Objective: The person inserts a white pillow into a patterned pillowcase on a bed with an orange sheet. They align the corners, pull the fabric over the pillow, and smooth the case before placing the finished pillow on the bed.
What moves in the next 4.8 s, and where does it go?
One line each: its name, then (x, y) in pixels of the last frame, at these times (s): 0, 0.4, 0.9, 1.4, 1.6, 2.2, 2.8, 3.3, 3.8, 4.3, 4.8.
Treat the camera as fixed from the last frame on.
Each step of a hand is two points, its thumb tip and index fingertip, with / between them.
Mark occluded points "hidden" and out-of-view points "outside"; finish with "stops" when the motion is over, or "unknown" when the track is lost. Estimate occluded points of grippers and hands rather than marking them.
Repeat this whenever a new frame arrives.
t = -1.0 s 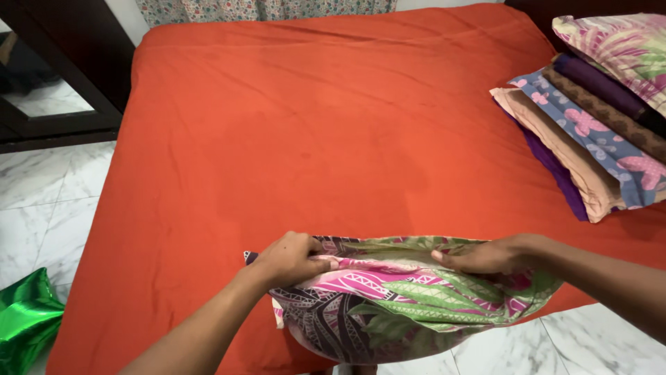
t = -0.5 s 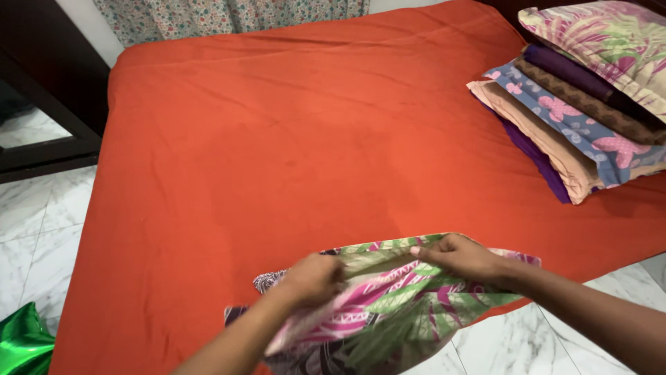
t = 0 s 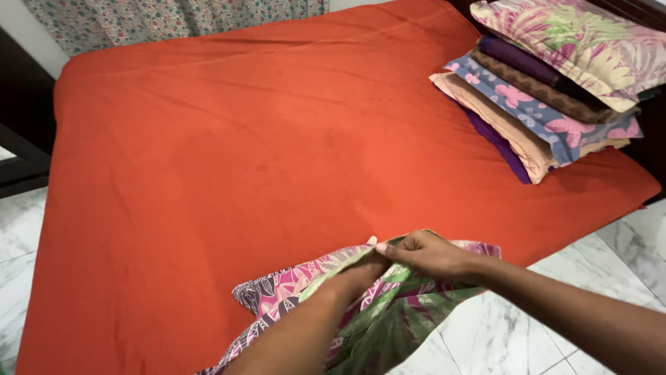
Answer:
pillow in a pink and green leaf-patterned pillowcase: (380, 310) (371, 308) (362, 309) (364, 309) (361, 309) (371, 302) (358, 290) (342, 292) (342, 287) (349, 227) (347, 239)
left hand: (398, 250)/(403, 247) (366, 288)/(383, 260) (370, 270)/(375, 270) (296, 229)/(311, 249) (291, 231)/(309, 244) (353, 234)/(348, 258) (306, 323)/(286, 287) (253, 303)/(248, 296) (243, 280)/(242, 280) (230, 177)/(234, 220) (261, 148)/(259, 166)
right hand: (382, 249)/(422, 264) (408, 260)/(439, 267) (372, 243)/(385, 258) (367, 268)/(371, 260) (361, 274)/(362, 268) (343, 280)/(336, 280) (327, 240)/(332, 234) (378, 259)/(370, 228) (411, 269)/(402, 222) (443, 195)/(438, 193) (421, 165)/(418, 158)

